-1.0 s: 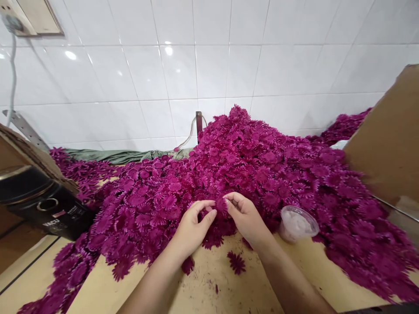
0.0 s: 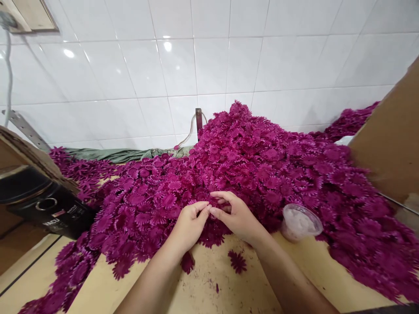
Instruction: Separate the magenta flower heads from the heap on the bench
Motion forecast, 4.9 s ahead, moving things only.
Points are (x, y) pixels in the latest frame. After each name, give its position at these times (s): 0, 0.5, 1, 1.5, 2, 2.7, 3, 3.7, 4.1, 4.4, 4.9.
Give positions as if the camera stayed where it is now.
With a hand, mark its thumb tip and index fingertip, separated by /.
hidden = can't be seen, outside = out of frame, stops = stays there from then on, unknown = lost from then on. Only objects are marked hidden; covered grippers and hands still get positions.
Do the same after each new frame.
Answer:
magenta flower head: (211, 205) (210, 207) (212, 203) (215, 205) (232, 204) hidden hidden hidden hidden hidden hidden
magenta flower head: hidden hidden hidden hidden hidden (218, 203) (212, 205) (210, 207) (201, 203) hidden hidden
left hand: (212, 207)/(219, 209) (209, 201)/(205, 217) (210, 201)/(209, 203) (217, 205)/(217, 205) (196, 188)/(199, 192) (215, 201)/(214, 205) (214, 197)/(204, 212) (216, 203)/(205, 215) (203, 194)/(198, 211) (210, 197)/(208, 190) (208, 199)/(207, 203)
right hand: (211, 210)/(209, 197) (213, 208)/(211, 204) (215, 202)/(224, 211) (216, 200)/(228, 211) (224, 203)/(234, 214) (219, 209)/(221, 204) (214, 209)/(216, 211) (211, 210)/(213, 211) (225, 198)/(229, 202) (240, 184)/(242, 179) (207, 207)/(208, 195)

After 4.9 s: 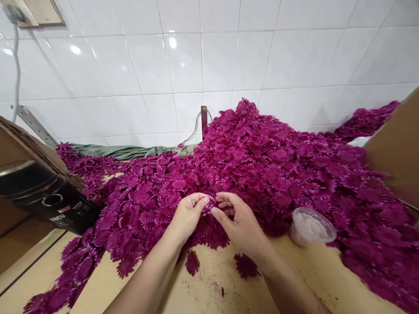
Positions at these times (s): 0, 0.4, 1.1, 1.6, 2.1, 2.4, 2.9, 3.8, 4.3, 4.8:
magenta flower head: (210, 204) (215, 207) (209, 211) (217, 210) (214, 196) (204, 206) hidden hidden hidden hidden
magenta flower head: hidden hidden hidden hidden hidden hidden (224, 203) (218, 201) (215, 204) (205, 204)
left hand: (215, 200)/(213, 204) (220, 204)/(218, 212) (215, 198)/(210, 214) (220, 211)/(223, 219) (213, 203)/(211, 210) (207, 207)/(204, 211) (223, 206)/(222, 200) (217, 202)/(215, 210) (217, 197)/(207, 211) (213, 203)/(211, 204)
right hand: (213, 208)/(215, 196) (216, 208)/(212, 204) (212, 212)/(210, 207) (218, 211)/(216, 210) (233, 185)/(229, 186) (245, 180)/(247, 177) (224, 195)/(227, 191) (219, 205)/(217, 196) (215, 209)/(217, 207) (250, 175)/(247, 171)

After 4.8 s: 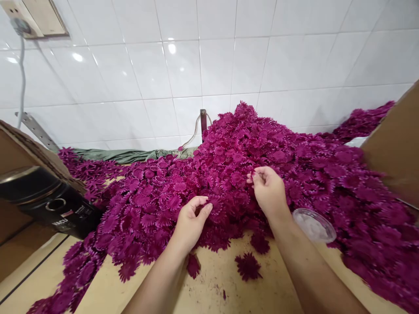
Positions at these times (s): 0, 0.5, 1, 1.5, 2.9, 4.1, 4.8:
magenta flower head: (253, 177) (216, 202) (209, 208) (200, 206) hidden hidden hidden
magenta flower head: hidden hidden hidden hidden hidden (238, 176) (213, 206)
left hand: (213, 205)/(211, 206) (214, 204)/(216, 205) (211, 199)/(203, 215) (210, 205)/(204, 210) (208, 203)/(203, 209) (209, 205)/(207, 207) (212, 204)/(203, 216)
right hand: (249, 176)/(245, 173) (218, 209)/(215, 204) (209, 212)/(211, 209) (248, 174)/(249, 172) (246, 173)/(247, 171) (238, 180)/(234, 172) (211, 212)/(211, 202)

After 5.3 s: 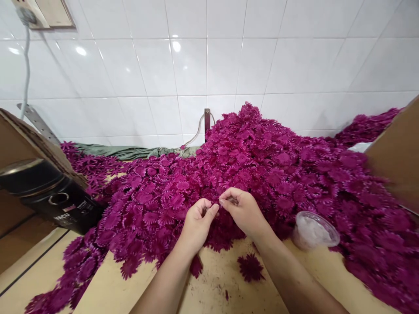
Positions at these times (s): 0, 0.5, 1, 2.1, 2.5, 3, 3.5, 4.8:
magenta flower head: hidden (246, 173) (215, 208) (210, 204) hidden hidden hidden hidden
magenta flower head: hidden hidden hidden (230, 189) (214, 209) (203, 198) hidden hidden
left hand: (220, 204)/(212, 214) (216, 205)/(214, 203) (216, 204)/(211, 211) (216, 204)/(211, 209) (215, 204)/(204, 217) (206, 196)/(200, 206) (215, 201)/(207, 211) (216, 208)/(212, 201)
right hand: (220, 201)/(219, 204) (246, 178)/(242, 168) (216, 216)/(213, 201) (228, 189)/(227, 184) (213, 215)/(214, 213) (243, 175)/(244, 178) (220, 198)/(220, 193) (214, 209)/(210, 201)

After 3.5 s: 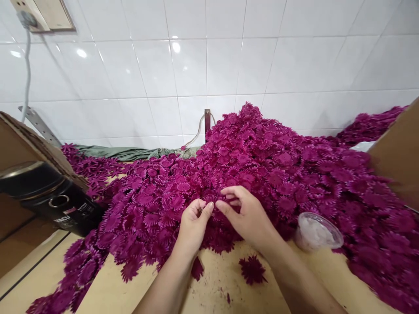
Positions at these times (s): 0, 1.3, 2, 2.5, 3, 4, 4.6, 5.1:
magenta flower head: (217, 200) (215, 207) (220, 211) (225, 213) (233, 211) (247, 221) (245, 223) (243, 225)
left hand: (215, 203)/(207, 213) (215, 210)/(212, 203) (215, 213)/(216, 208) (228, 218)/(230, 210) (228, 213)/(237, 214) (239, 214)/(242, 212) (230, 209)/(233, 215) (247, 218)/(242, 224)
right hand: (219, 200)/(219, 194) (213, 211)/(209, 203) (219, 216)/(216, 208) (227, 206)/(226, 215) (233, 213)/(238, 206) (252, 219)/(256, 221) (254, 228)/(257, 223) (244, 224)/(249, 239)

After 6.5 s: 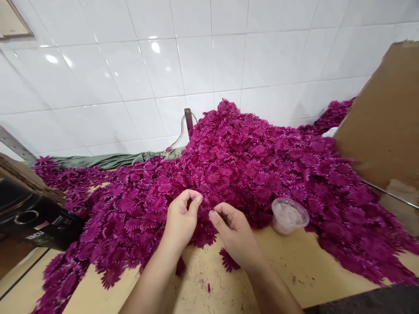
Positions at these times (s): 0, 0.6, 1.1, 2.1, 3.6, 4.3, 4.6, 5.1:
magenta flower head: hidden hidden hidden hidden (191, 188) (208, 204) (216, 211) (223, 206)
left hand: (201, 198)/(202, 202) (199, 197)/(202, 188) (221, 216)/(226, 210) (216, 207)/(212, 212) (186, 187)/(187, 188) (200, 206)/(202, 197) (216, 215)/(220, 210) (187, 190)/(191, 188)
right hand: (211, 212)/(215, 224) (219, 212)/(227, 213) (220, 211)/(227, 208) (223, 204)/(227, 203) (219, 216)/(224, 202) (213, 208)/(215, 205) (215, 211)/(218, 201) (219, 210)/(222, 196)

